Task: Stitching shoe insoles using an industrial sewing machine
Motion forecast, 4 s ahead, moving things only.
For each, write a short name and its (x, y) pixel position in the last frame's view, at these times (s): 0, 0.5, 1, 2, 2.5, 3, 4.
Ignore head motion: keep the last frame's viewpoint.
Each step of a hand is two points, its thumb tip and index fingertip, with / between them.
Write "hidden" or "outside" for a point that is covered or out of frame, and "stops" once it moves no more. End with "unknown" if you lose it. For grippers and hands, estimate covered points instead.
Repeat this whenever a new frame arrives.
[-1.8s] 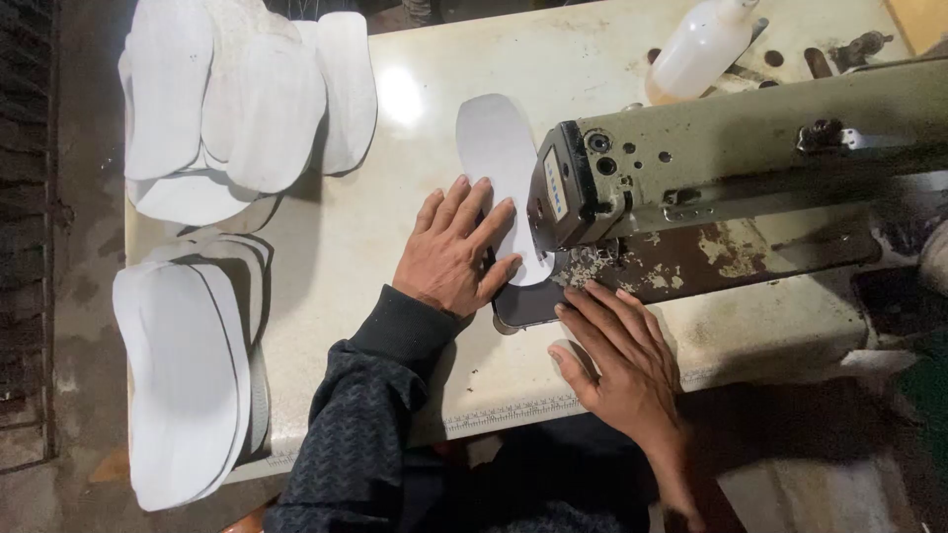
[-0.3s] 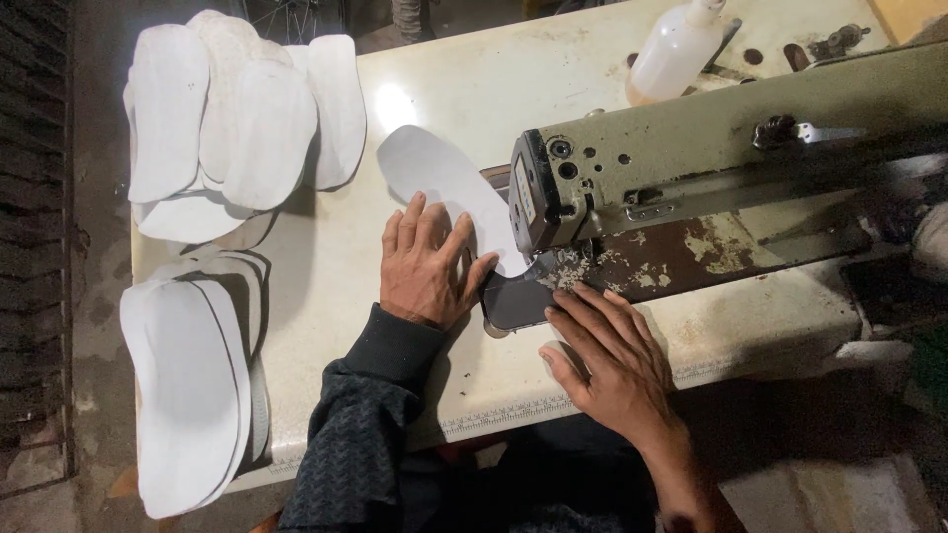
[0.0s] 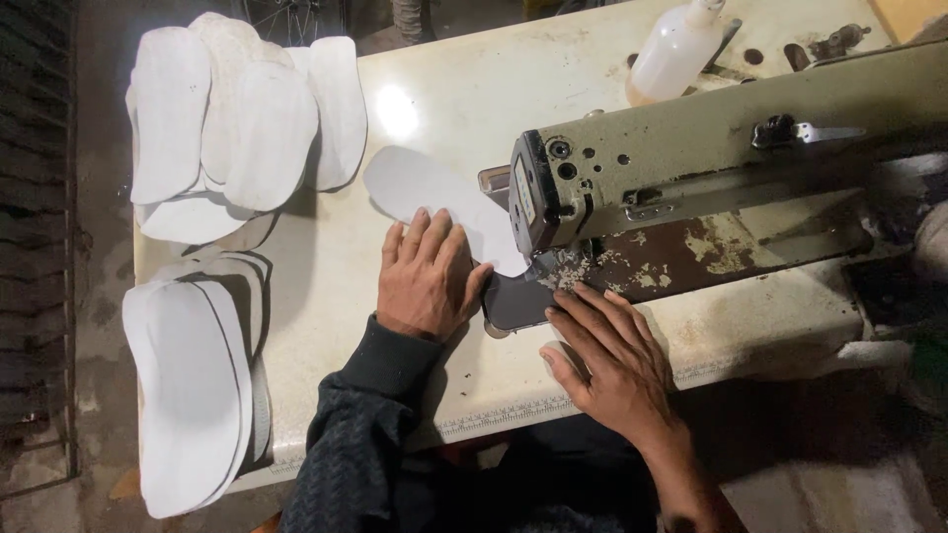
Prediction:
white shoe insole: (441, 204) (430, 249) (454, 295) (498, 319) (539, 383) (554, 362) (531, 309)
left hand: (491, 264)/(461, 228) (476, 298)/(455, 266) (499, 360)/(464, 311) (507, 425)/(507, 356) (539, 465)/(550, 439) (537, 402)/(550, 369) (553, 414)/(538, 361)
right hand: (545, 348)/(549, 312) (546, 349)/(550, 313) (544, 351)/(549, 312) (550, 349)/(551, 315) (565, 368)/(543, 327) (568, 359)/(552, 319) (572, 374)/(548, 326)

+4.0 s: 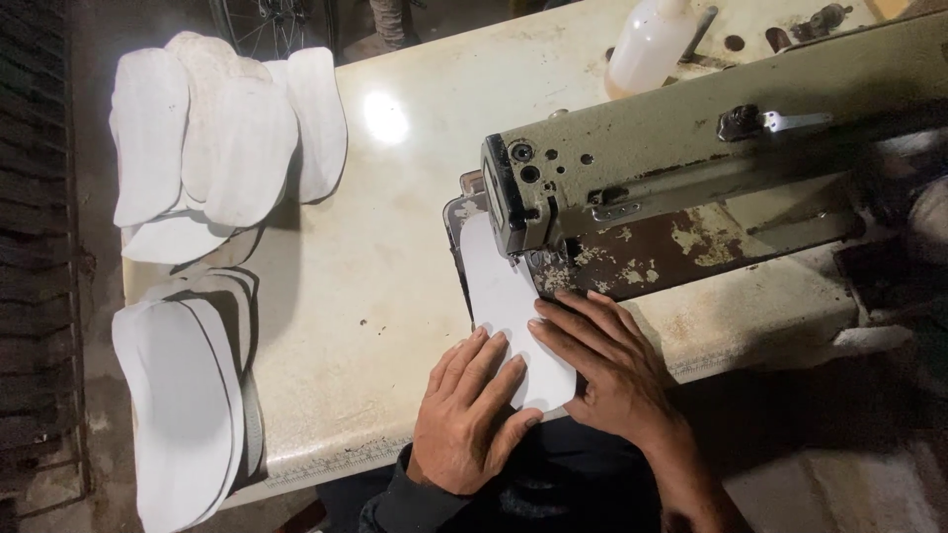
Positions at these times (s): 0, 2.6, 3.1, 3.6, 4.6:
white shoe insole: (512, 311) (463, 161) stops
white shoe insole: hidden hidden hidden (274, 507) (534, 352)
right hand: (560, 374)/(532, 327) (527, 358)/(525, 319) (525, 357)/(522, 320) (532, 364)/(529, 323) (568, 374)/(547, 331)

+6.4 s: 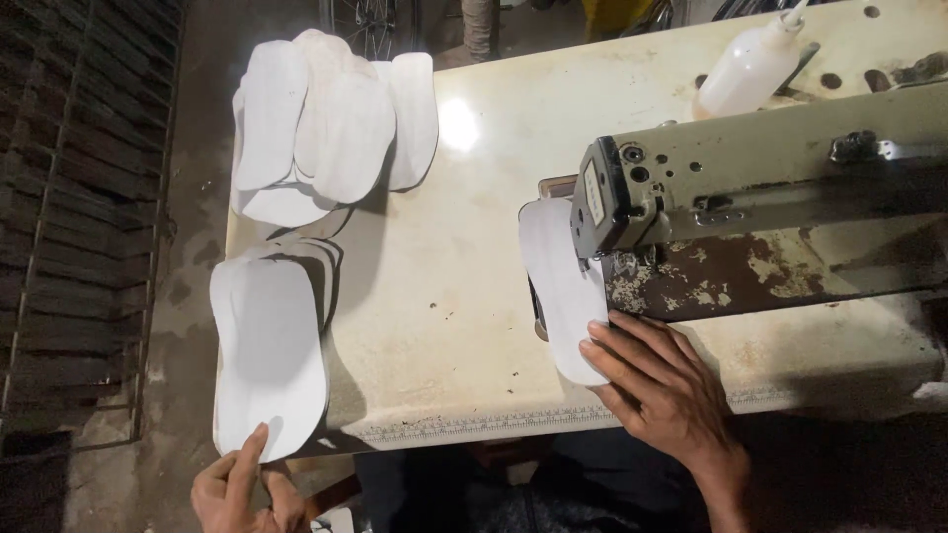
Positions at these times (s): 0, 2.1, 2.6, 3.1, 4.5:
white shoe insole: (275, 355) (288, 338) stops
white shoe insole: (564, 290) (552, 210) stops
white shoe insole: hidden hidden hidden (367, 458) (590, 366)
right hand: (599, 380)/(583, 347) (588, 357)/(590, 316) (590, 355)/(592, 315) (599, 361)/(605, 317) (627, 376)/(615, 327)

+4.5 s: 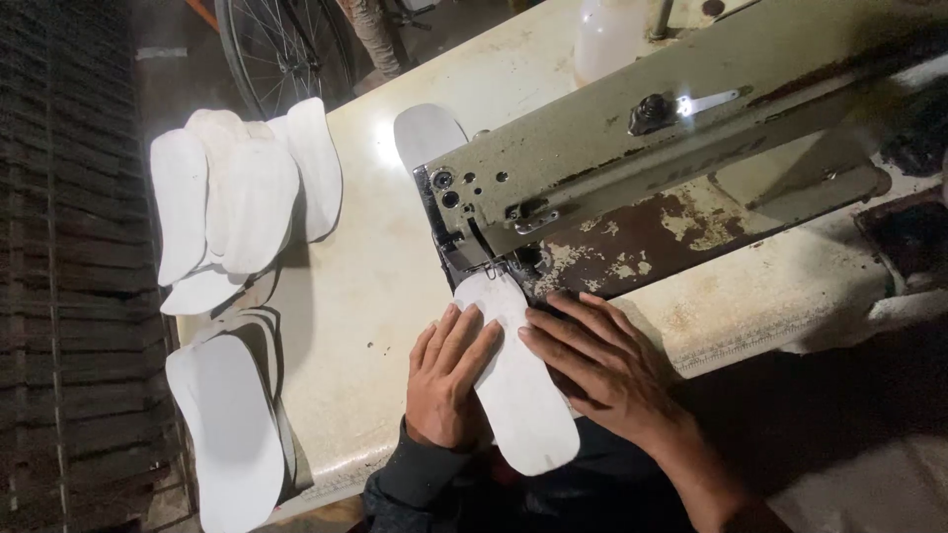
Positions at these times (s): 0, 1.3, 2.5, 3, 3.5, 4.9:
white shoe insole: (428, 141) (210, 426) (222, 443) stops
white shoe insole: (514, 373) (492, 330) (463, 286) (460, 262) (471, 267) (426, 247)
left hand: (495, 387)/(493, 325) outside/(153, 528) (454, 362)/(438, 327) (508, 352)/(474, 292) (504, 330)/(464, 266) (476, 316)/(438, 266)
right hand: (553, 375)/(522, 331) (579, 365)/(513, 341) (515, 380)/(508, 331) (522, 372)/(516, 330) (523, 372)/(526, 328) (528, 368)/(529, 329)

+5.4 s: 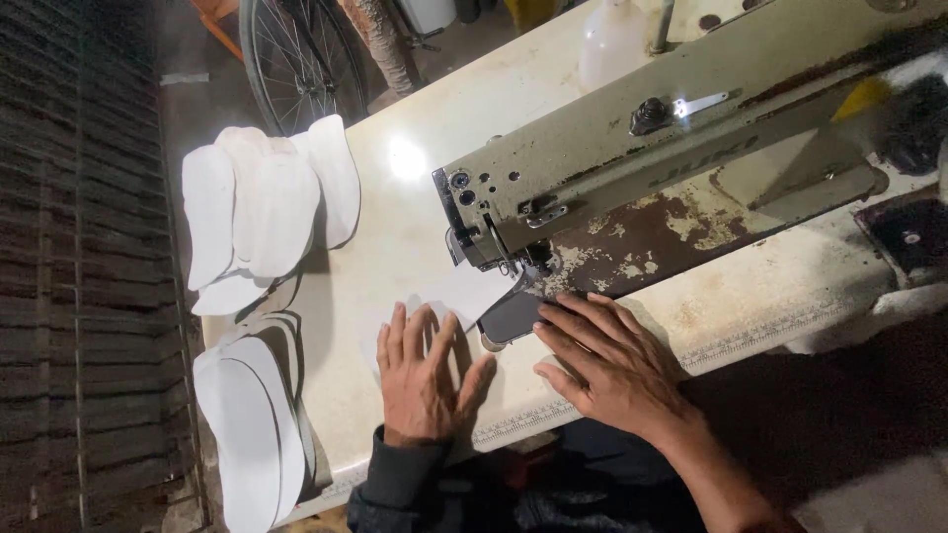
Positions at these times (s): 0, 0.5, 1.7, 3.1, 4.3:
white shoe insole: (444, 308) (498, 333) (497, 301) (473, 256) (433, 245)
left hand: (492, 361)/(454, 314) (554, 436)/(516, 381) (523, 386)/(492, 330) (517, 328)/(483, 276) (508, 310)/(473, 267)

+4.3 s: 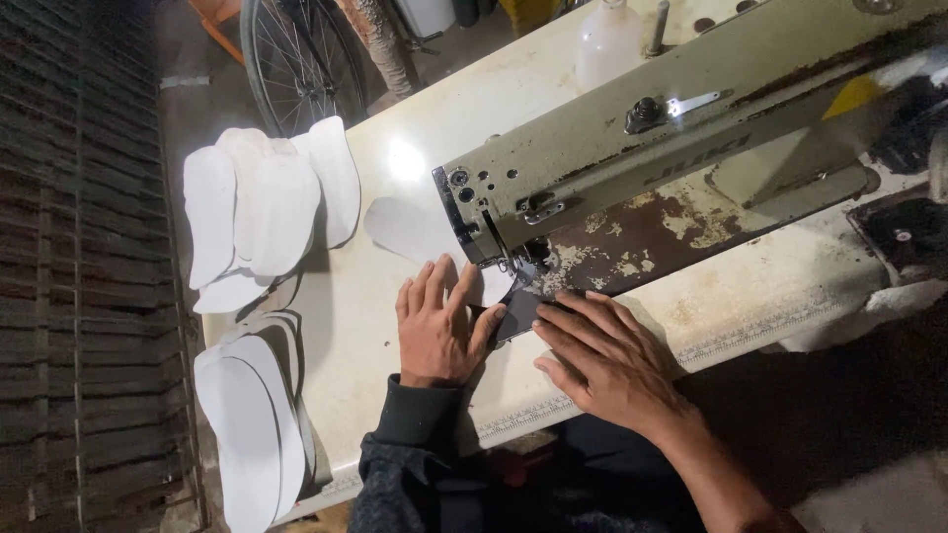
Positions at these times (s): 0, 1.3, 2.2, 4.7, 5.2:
white shoe insole: (432, 244) (479, 318) (430, 320) (417, 220) (417, 220)
left hand: (506, 309)/(472, 266) (517, 403)/(488, 351) (397, 474)/(381, 455) unknown
right hand: (538, 359)/(529, 328) (534, 364)/(535, 327) (532, 383)/(529, 337) (540, 361)/(535, 327) (544, 371)/(529, 326)

